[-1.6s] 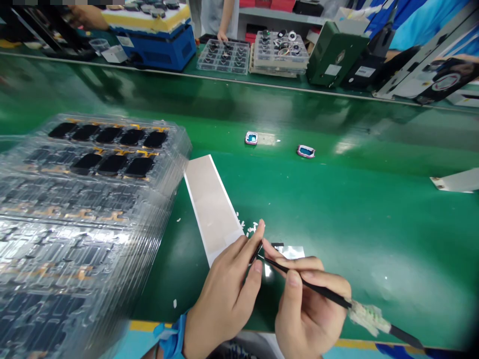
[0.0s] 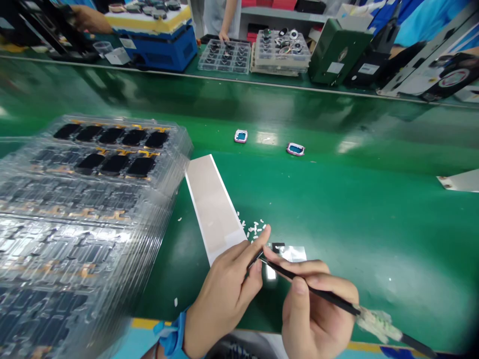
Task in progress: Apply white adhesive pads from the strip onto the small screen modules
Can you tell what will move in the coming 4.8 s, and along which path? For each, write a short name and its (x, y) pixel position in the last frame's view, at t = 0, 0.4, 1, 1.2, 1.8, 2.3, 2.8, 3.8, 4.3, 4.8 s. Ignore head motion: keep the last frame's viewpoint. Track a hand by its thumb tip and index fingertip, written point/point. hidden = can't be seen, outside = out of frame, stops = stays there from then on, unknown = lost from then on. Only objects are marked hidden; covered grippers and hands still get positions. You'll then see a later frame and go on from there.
black tweezers with taped grip: (343, 303) (310, 289) (328, 165) (331, 146) (310, 254) (278, 295) (263, 277) (287, 240) (274, 266) (278, 251)
small black screen module: (256, 258) (261, 266) (290, 204) (298, 186) (323, 132) stops
small black screen module: (91, 162) (91, 162) (91, 162) (91, 162) (92, 157) (231, 250) (234, 242) (228, 239) stops
left hand: (259, 259)/(272, 226) (255, 264)/(264, 231) (75, 332)/(129, 270) (71, 170)/(87, 167) (89, 173)/(97, 184) (238, 246)/(244, 253) (243, 239)/(248, 243) (235, 236)/(240, 242) (240, 240)/(246, 240) (238, 238)/(242, 243)
right hand: (300, 277)/(310, 284) (277, 273)/(270, 266) unknown

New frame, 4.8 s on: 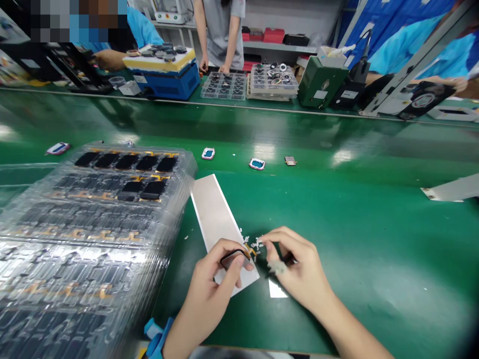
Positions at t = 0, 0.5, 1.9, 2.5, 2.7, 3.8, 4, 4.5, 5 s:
black tweezers with taped grip: (280, 265) (284, 252) (285, 265) (280, 233) (290, 220) (257, 239) (259, 237) (318, 275) (315, 275)
small black screen module: (234, 258) (237, 264) (238, 262) (234, 271) (229, 283) hidden hidden (230, 264) (240, 263)
small square adhesive pad: hidden hidden hidden hidden hidden (220, 253) (221, 257) (249, 264) (246, 267)
left hand: (243, 254)/(246, 259) (244, 260)/(244, 263) (243, 261)/(244, 264) (239, 271)/(241, 273) (231, 287)/(239, 285) (224, 299)/(236, 299) (224, 296)/(239, 293) (238, 256)/(236, 263) (239, 254)/(246, 263)
right hand: (267, 244)/(260, 248) (250, 253)/(252, 262) (248, 257)/(251, 269) (267, 237)/(261, 251) (277, 220)/(263, 234) (237, 245)/(238, 248) (239, 243)/(244, 246) (294, 266)/(298, 267) (286, 266)/(290, 269)

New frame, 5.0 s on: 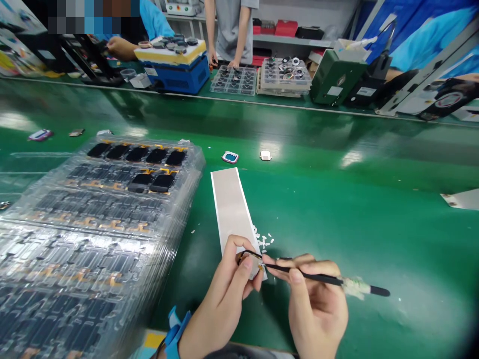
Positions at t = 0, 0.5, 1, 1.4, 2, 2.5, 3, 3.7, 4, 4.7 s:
black tweezers with taped grip: (326, 279) (324, 278) (324, 278) (322, 277) (320, 275) (352, 274) (337, 274) (351, 277) (340, 276) (348, 276)
small black screen module: (249, 261) (248, 263) (249, 264) (249, 265) (250, 264) (270, 276) (281, 284) (277, 282) (276, 276) (277, 277)
left hand: (247, 252)/(254, 261) (250, 253)/(254, 261) (247, 253)/(253, 264) (250, 256)/(253, 264) (254, 258)/(249, 267) (274, 274)/(275, 281) (284, 288)/(290, 288) (285, 282)/(289, 288) (279, 278)/(285, 278) (278, 280)/(288, 281)
right hand: (296, 268)/(300, 271) (293, 268)/(299, 272) (293, 267)/(298, 271) (292, 268)/(297, 272) (292, 268)/(296, 269) (316, 267)/(320, 264) (306, 270)/(301, 268) (317, 269)/(324, 267) (308, 271)/(303, 269) (317, 271)/(322, 269)

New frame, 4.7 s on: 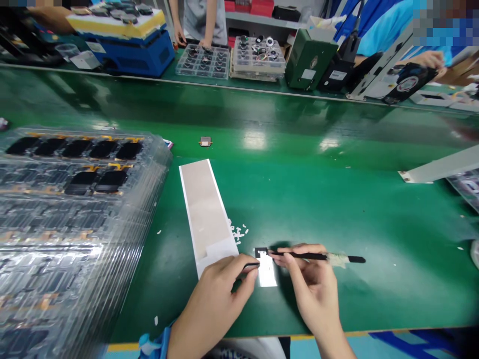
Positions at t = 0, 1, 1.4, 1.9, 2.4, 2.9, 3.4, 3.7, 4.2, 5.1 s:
black tweezers with taped grip: (316, 256) (290, 302) (290, 300) (289, 298) (291, 296) (287, 300) (285, 301) (291, 300) (288, 298) (285, 140)
small black screen module: (251, 266) (222, 263) (219, 260) (220, 258) (221, 258) (223, 256) (222, 256) (223, 260) (224, 258) (275, 145)
left hand: (251, 269)/(261, 269) (231, 262)/(243, 229) (230, 263)/(236, 223) stops
right hand: (288, 255)/(293, 253) (259, 279)/(270, 289) (253, 274)/(264, 284) (254, 271)/(262, 283) (255, 271)/(263, 282) (252, 272)/(261, 285) (251, 273)/(257, 286) (256, 275)/(264, 286) (255, 273)/(261, 286) (280, 141)/(285, 142)

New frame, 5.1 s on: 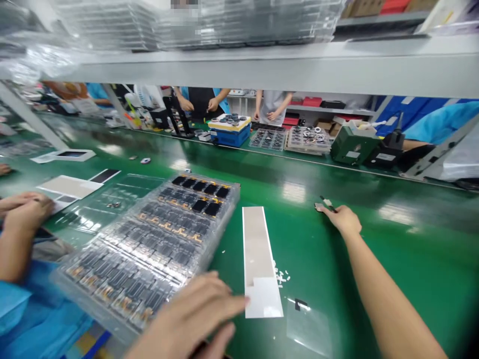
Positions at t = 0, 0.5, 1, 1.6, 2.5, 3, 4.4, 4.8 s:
black tweezers with taped grip: (329, 205) (327, 259) (305, 278) (286, 299) (282, 298) (299, 287) (306, 282) (307, 283)
small black screen module: (320, 207) (309, 205) stops
small black screen module: (200, 205) (200, 202) (265, 265) (262, 265) (262, 268) (263, 264) (267, 269) (267, 269)
right hand: (324, 205)/(329, 207) (316, 253)/(322, 260) (288, 265)/(290, 263) (280, 274)/(274, 267) (278, 273)/(272, 266) (288, 268)/(282, 273) (274, 268)/(273, 277) (276, 268)/(273, 275)

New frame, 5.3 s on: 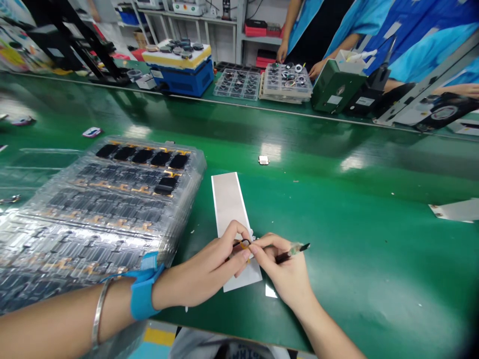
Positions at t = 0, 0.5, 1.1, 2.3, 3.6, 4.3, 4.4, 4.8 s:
black tweezers with taped grip: (286, 255) (288, 227) (258, 240) (301, 268) (304, 260) (323, 272) stops
small black screen module: (242, 246) (237, 234) (233, 230) (237, 243) (234, 237) (269, 277) stops
left hand: (250, 247)/(249, 251) (243, 235)/(240, 242) (235, 233)/(232, 238) (238, 231)/(239, 244) (241, 234)/(237, 242) (256, 286)/(264, 299) (257, 285)/(271, 291) (257, 288)/(273, 289)
right hand: (252, 246)/(249, 253) (273, 230)/(260, 242) (239, 245)/(239, 248) (280, 253)/(284, 253) (286, 248)/(290, 248) (295, 268)/(294, 266) stops

